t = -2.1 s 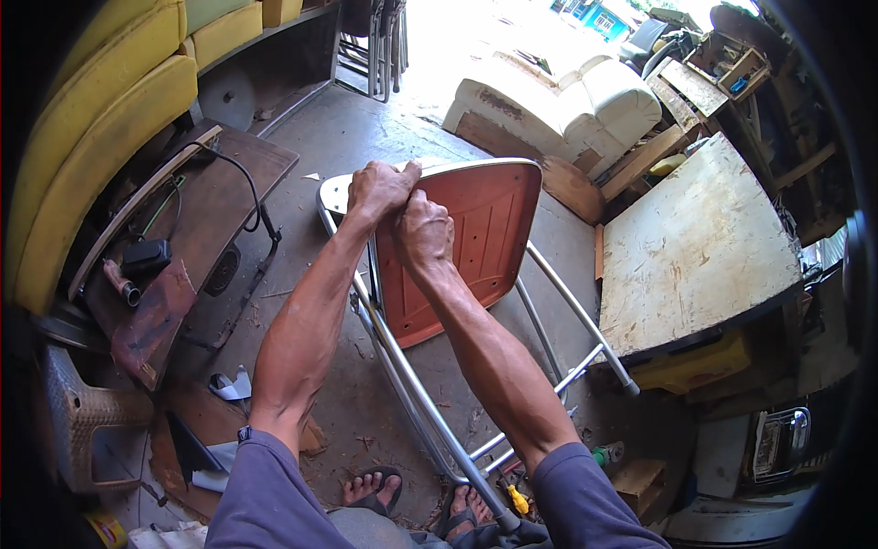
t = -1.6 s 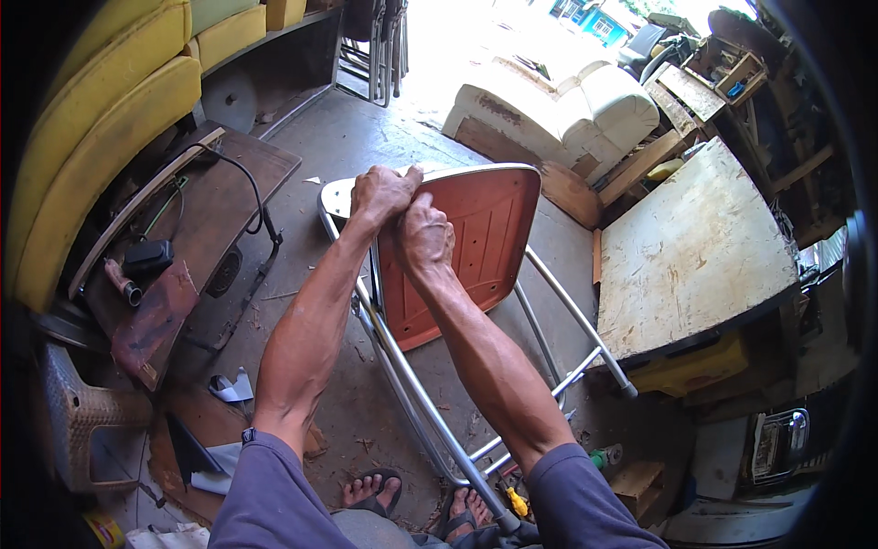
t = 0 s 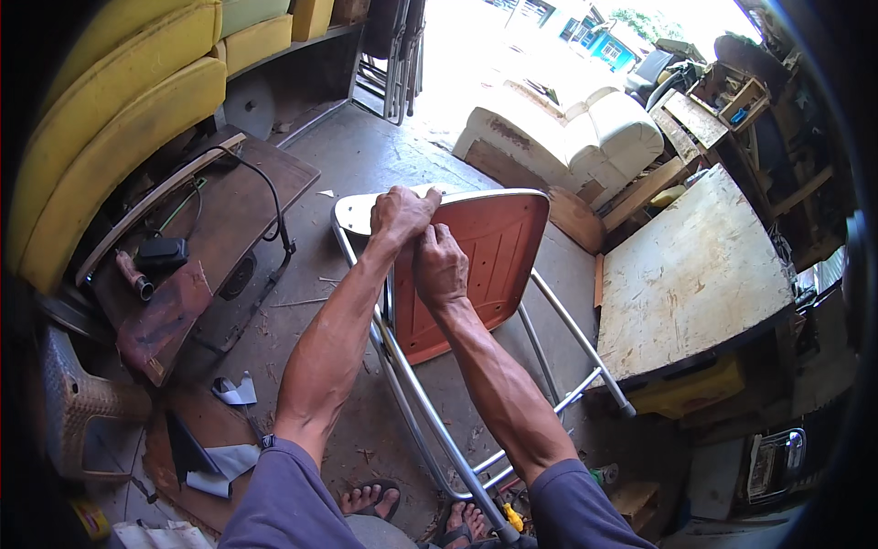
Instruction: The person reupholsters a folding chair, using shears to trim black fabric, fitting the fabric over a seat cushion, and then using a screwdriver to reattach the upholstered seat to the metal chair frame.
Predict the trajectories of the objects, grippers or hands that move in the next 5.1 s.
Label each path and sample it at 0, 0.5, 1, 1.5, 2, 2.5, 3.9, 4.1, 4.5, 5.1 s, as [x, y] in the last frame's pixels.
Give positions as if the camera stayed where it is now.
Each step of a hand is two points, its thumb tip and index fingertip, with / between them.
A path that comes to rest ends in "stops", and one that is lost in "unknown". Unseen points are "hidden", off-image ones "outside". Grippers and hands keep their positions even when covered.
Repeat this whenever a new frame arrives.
right hand: [422, 238]/[423, 237] [420, 236]/[423, 235] [422, 235]/[428, 234] [416, 229]/[430, 236] [427, 219]/[419, 239] [427, 227]/[431, 230] stops

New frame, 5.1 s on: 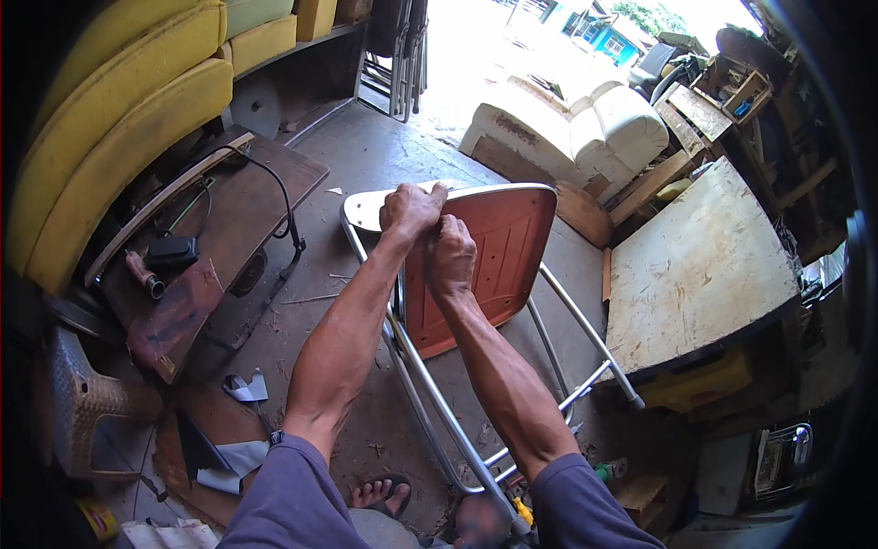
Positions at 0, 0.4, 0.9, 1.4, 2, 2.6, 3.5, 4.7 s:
metal folding chair with orange seat: [486, 274] [484, 275] [484, 274] [484, 274] [486, 275] [487, 275] [483, 274] [451, 270]
left hand: [440, 184]/[424, 209] [442, 184]/[426, 211] [442, 186]/[425, 209] [443, 186]/[427, 210] [445, 200]/[428, 205] [447, 201]/[422, 207] [444, 203]/[424, 213] [396, 201]/[388, 182]
right hand: [436, 228]/[437, 224] [435, 222]/[439, 227] [427, 224]/[438, 234] [430, 220]/[440, 227] [434, 230]/[439, 227] [433, 218]/[441, 229] [435, 214]/[436, 230] [552, 490]/[554, 491]

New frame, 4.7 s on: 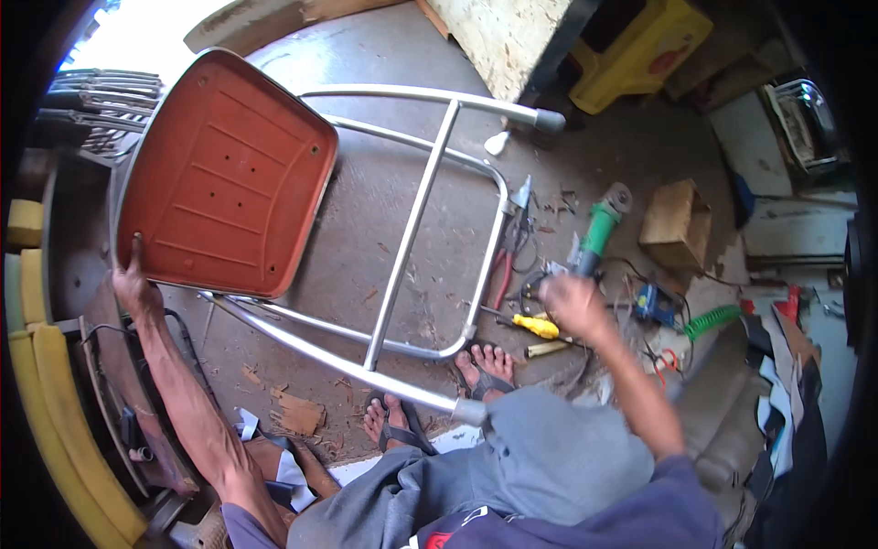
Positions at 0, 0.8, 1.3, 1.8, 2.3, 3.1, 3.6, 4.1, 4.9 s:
metal folding chair with orange seat: [240, 192] [224, 206] [216, 218] [214, 218] [211, 218] [207, 222] [204, 222] [205, 222] [211, 222]
yellow-handled screwdriver: [525, 323] [297, 216] [153, 236] [155, 235] [127, 227] [148, 228] [145, 233] [137, 228] [136, 234]
left hand: [138, 233]/[130, 224] [154, 228]/[146, 226] [159, 222]/[150, 224] [158, 222]/[150, 224] [159, 228]/[151, 220] [156, 225]/[146, 217] [154, 224]/[141, 214] [156, 219]/[144, 214] [159, 218]/[149, 213]
right hand: [541, 292]/[547, 288] [382, 241]/[337, 193] [188, 236]/[164, 217] [188, 235]/[168, 215] [152, 211]/[137, 203] [165, 222]/[175, 201] [162, 221]/[163, 200] [157, 217]/[154, 200] [158, 216]/[147, 210]

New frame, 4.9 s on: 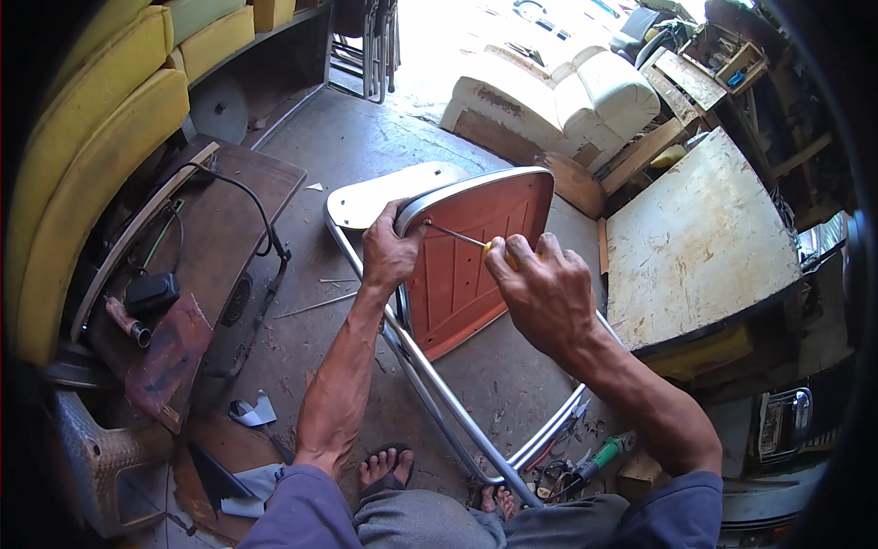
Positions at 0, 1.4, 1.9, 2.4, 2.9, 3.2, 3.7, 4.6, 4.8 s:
right hand: [513, 263]/[504, 245] [509, 262]/[519, 252] [507, 270]/[516, 270] [499, 273]/[509, 262] [509, 273]/[514, 258] [505, 275]/[511, 257] [508, 275]/[512, 248] [502, 267]/[509, 250] [499, 276]/[507, 269]

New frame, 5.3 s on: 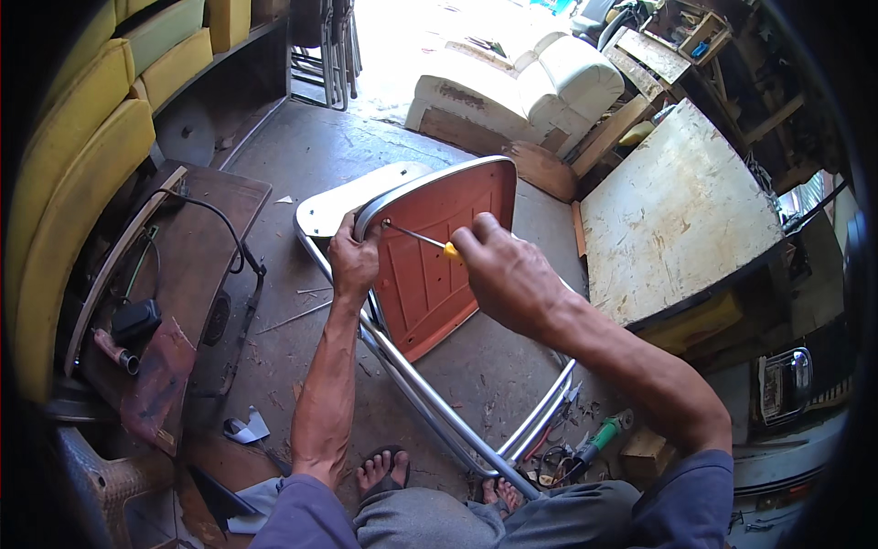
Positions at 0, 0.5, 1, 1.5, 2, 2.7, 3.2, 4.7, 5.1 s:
metal folding chair with orange seat: [434, 274] [436, 276] [426, 276] [424, 277] [426, 273] [425, 274] [425, 273] [404, 272] [406, 273]
yellow-handled screwdriver: [450, 250] [450, 262] [433, 257] [432, 259] [444, 252] [436, 255] [440, 245] [526, 435] [515, 435]
left hand: [377, 222]/[371, 208] [378, 224]/[371, 210] [375, 223]/[367, 208] [370, 227]/[365, 211] [374, 224]/[369, 209] [385, 223]/[367, 211] [383, 222]/[367, 210] [359, 341]/[345, 340] [375, 329]/[364, 333]
right hand: [460, 266]/[470, 248] [456, 271]/[463, 262] [455, 271]/[459, 269] [445, 275]/[446, 259] [466, 262]/[467, 249] [456, 276]/[448, 261] [459, 265]/[458, 240] [532, 446]/[529, 430] [520, 446]/[515, 435]

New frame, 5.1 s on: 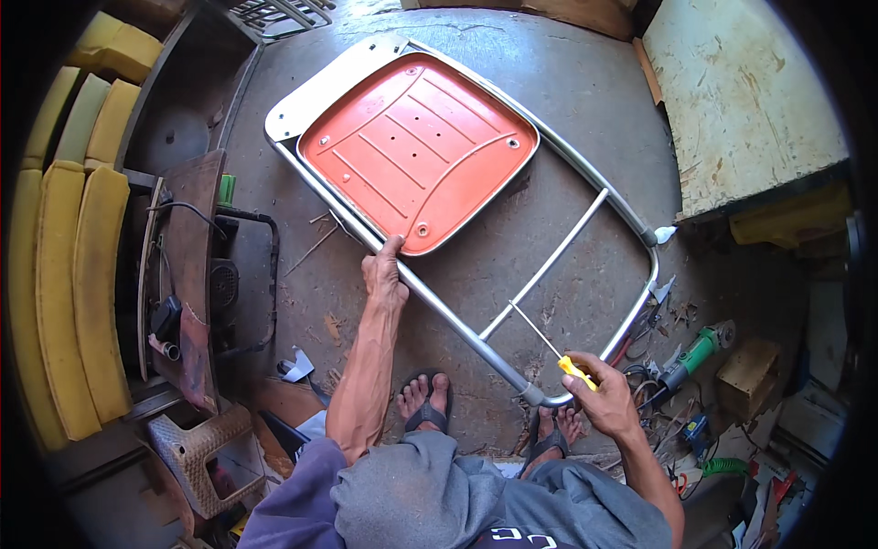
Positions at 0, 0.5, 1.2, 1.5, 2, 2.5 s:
yellow-handled screwdriver: [565, 362] [566, 359] [570, 361] [573, 364] [575, 380] [510, 316]
right hand: [567, 381]/[569, 360] [568, 375]/[570, 358] [571, 378]/[574, 361] [575, 380]/[578, 363] [574, 395]/[579, 377] [514, 332]/[518, 306]

